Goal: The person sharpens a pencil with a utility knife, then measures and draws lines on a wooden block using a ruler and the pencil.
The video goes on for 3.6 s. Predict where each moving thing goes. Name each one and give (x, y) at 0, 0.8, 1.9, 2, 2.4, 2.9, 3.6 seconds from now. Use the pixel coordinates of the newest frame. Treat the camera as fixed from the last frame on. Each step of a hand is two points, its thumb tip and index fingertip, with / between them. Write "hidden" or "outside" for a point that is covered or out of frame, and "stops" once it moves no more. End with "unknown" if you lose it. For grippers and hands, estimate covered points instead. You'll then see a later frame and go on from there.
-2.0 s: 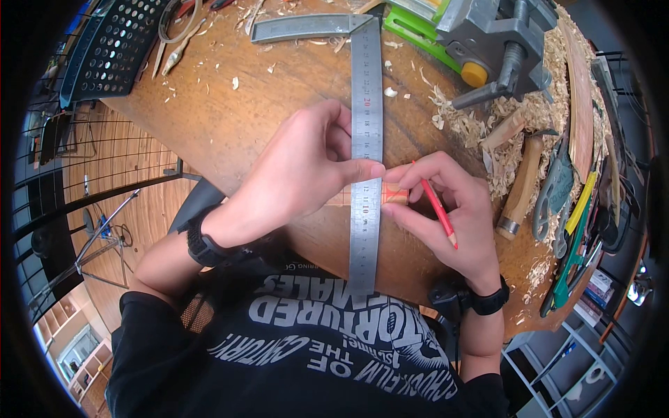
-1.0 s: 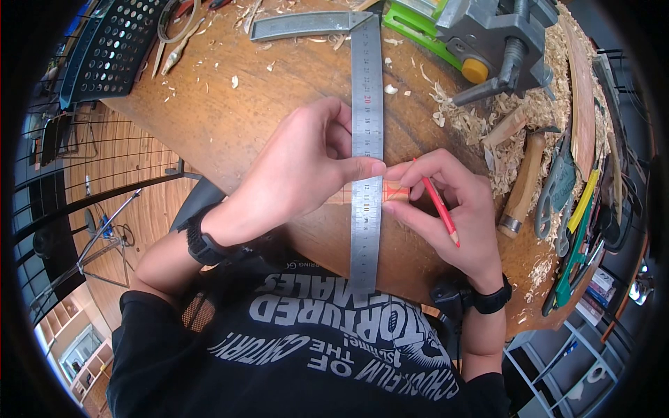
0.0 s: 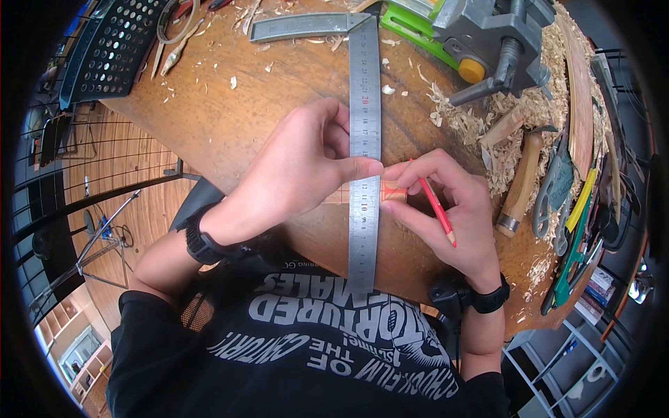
red pencil: (436, 205) (476, 193) (432, 187) stops
right hand: (393, 205)/(404, 183) (441, 169)/(432, 174) (400, 159)/(428, 187) stops

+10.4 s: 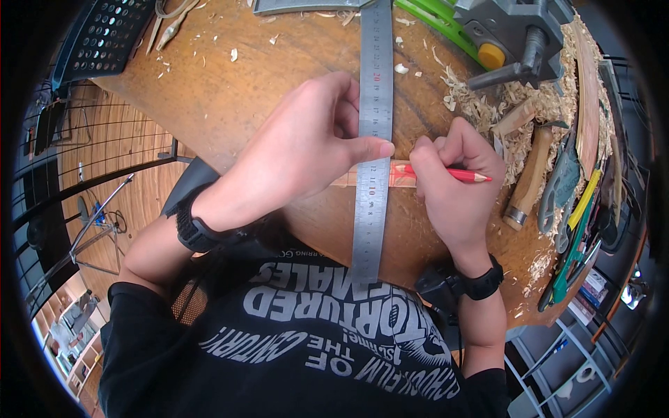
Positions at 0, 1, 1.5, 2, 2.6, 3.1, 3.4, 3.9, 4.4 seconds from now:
red pencil: (447, 172) (444, 170) (443, 173) (442, 176) (440, 180) (442, 178) (437, 184) (441, 177) (440, 178)

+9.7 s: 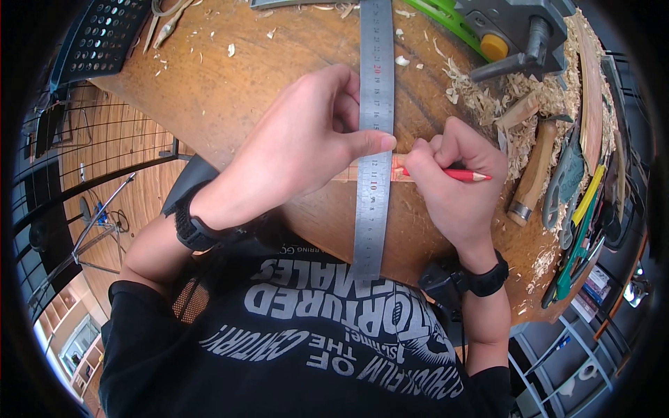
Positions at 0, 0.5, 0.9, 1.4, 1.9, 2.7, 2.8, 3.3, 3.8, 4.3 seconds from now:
steel try square ruler: (376, 102) (377, 102) (357, 83) (263, 16) (254, 3) (264, 4) (262, 4) outside stops
red pencil: (445, 173) (471, 167) (475, 160) (454, 172) (455, 202) (491, 179) (492, 180) (480, 177) (473, 172) (466, 180)
small wooden block with drawn lines: (395, 168) (395, 168) (395, 168) (365, 150) (368, 138) (368, 138) (368, 138) (366, 139) (399, 166) (401, 144)
left hand: (377, 142)/(365, 112) (376, 142)/(365, 113) (363, 124)/(352, 88) (279, 42)/(258, 17) (272, 25)/(252, 11) (265, 11)/outside (265, 4)/outside (335, 134)/(384, 113) (375, 127)/(407, 131) (373, 120)/(413, 124)
right hand: (412, 148)/(448, 172) (459, 123)/(462, 152) (431, 152)/(439, 136) (414, 185)/(432, 149) (412, 178)/(413, 180) (474, 135)/(462, 171) (479, 132)/(467, 167) (444, 136)/(470, 172) (432, 137)/(462, 167) (432, 148)/(461, 175)

